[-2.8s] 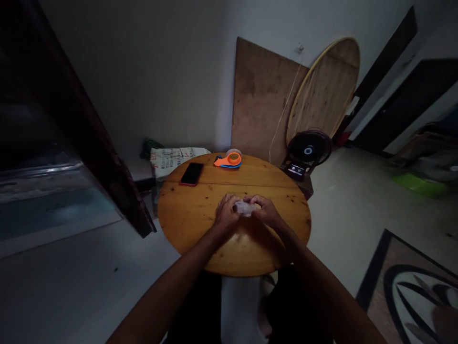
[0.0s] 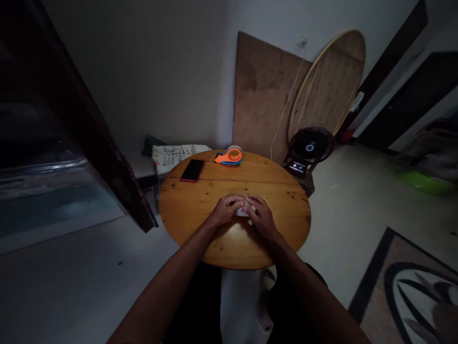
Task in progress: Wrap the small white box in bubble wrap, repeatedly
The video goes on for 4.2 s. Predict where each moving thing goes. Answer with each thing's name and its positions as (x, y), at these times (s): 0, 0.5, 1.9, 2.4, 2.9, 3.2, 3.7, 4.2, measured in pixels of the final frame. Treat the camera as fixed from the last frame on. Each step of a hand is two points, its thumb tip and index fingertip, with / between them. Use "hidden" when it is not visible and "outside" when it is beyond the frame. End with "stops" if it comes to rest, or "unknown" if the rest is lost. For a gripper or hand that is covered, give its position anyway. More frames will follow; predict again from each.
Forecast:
small white box: (243, 210) (243, 208) (242, 205) (243, 202) stops
left hand: (244, 203)/(247, 202) (242, 205)/(244, 196) (240, 201)/(245, 197) (238, 198)/(242, 190) (239, 201)/(244, 198) stops
right hand: (247, 207)/(243, 199) (246, 204)/(242, 201) (243, 215)/(241, 201) (247, 212)/(243, 200) (248, 212)/(242, 201) (249, 212)/(245, 199) (247, 212)/(243, 202) (255, 211)/(252, 199)

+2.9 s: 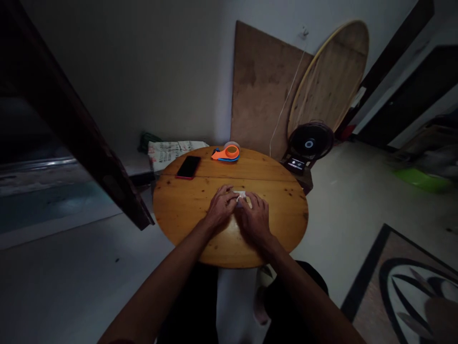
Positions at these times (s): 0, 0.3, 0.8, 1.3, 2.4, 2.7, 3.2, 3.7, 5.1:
left hand: (235, 199)/(240, 195) (234, 199)/(240, 195) (234, 199)/(240, 195) (234, 199)/(239, 195) (231, 198)/(234, 199) (231, 198)/(234, 197) (231, 198)/(233, 201) (232, 198)/(232, 201) (235, 200)/(233, 192)
right hand: (244, 210)/(238, 199) (245, 210)/(242, 197) (243, 209)/(239, 199) (251, 209)/(248, 196) (248, 208)/(248, 197) (248, 209)/(247, 197) (252, 206)/(250, 197) (248, 199)/(244, 196) (243, 185)/(244, 190)

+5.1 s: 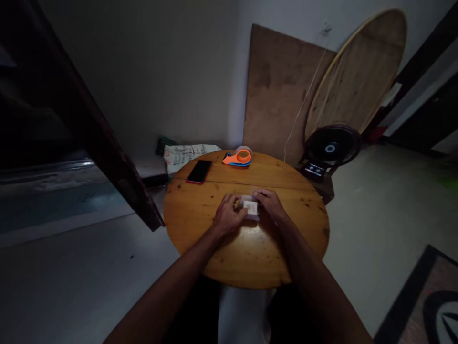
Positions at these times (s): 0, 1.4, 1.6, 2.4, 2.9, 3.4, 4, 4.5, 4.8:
small white box: (250, 209) (247, 220) (247, 215) (247, 213) (247, 207) stops
sheet of bubble wrap: (250, 206) (249, 205) (248, 202) (249, 201) (251, 197) (247, 194) stops
left hand: (244, 209)/(242, 201) (245, 203)/(249, 202) (245, 202)/(246, 193) (241, 199)/(241, 189) (242, 201)/(236, 191) (225, 195)/(224, 197) (220, 195)/(219, 186) (232, 208)/(235, 192) (233, 215)/(238, 215)
right hand: (254, 194)/(254, 199) (261, 187)/(256, 191) (255, 198)/(254, 190) (258, 194)/(256, 196) (262, 191)/(262, 193) (267, 191)/(266, 191) (270, 194)/(271, 188) stops

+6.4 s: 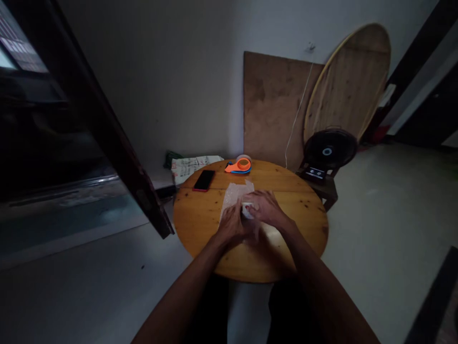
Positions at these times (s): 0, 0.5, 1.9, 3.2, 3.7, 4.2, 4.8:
small white box: (248, 210) (284, 207) (287, 208) stops
sheet of bubble wrap: (238, 202) (244, 209) (247, 213) (245, 213) (246, 211) (246, 212) (242, 212)
left hand: (252, 232)/(242, 198) (257, 235)/(245, 202) (249, 210)/(251, 199) (259, 203)/(260, 197) (247, 229)/(245, 211) (255, 232)/(251, 211) (265, 238)/(260, 216)
right hand: (252, 208)/(245, 200) (282, 213)/(286, 206) (259, 211)/(259, 207) (259, 210)/(260, 204) (260, 210)/(261, 206) (261, 209)/(261, 206) (264, 208)/(261, 201)

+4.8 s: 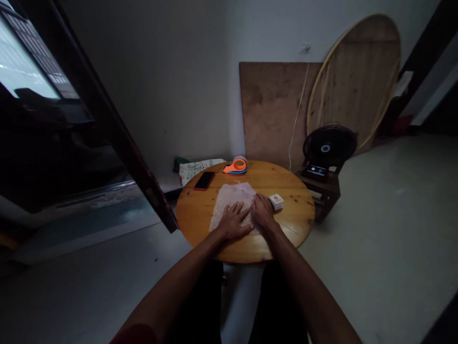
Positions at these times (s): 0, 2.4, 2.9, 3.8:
small white box: (276, 202) (243, 205) stops
left hand: (253, 227)/(250, 209) (236, 226)/(231, 210) stops
right hand: (254, 202)/(253, 196) (246, 210)/(244, 196) stops

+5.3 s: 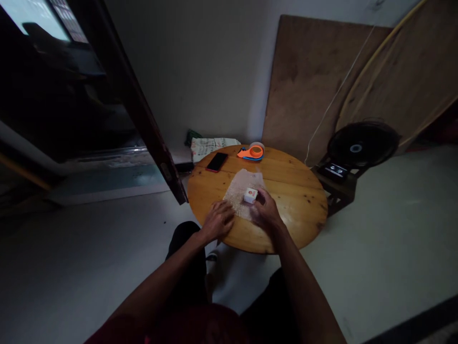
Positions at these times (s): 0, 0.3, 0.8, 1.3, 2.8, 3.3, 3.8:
sheet of bubble wrap: (243, 194) (246, 192) (251, 186) (252, 186) (251, 191) stops
left hand: (232, 221)/(236, 213) (239, 215)/(238, 218) (243, 195)/(244, 197) (247, 195)/(246, 189) (252, 198)/(251, 192) (251, 197)/(253, 192) (247, 193)/(247, 190)
right hand: (254, 202)/(254, 189) (256, 200)/(257, 190) (270, 190)/(264, 187) (258, 198)/(257, 196) (263, 197)/(262, 199) (264, 198)/(260, 197) (253, 201)/(251, 198)

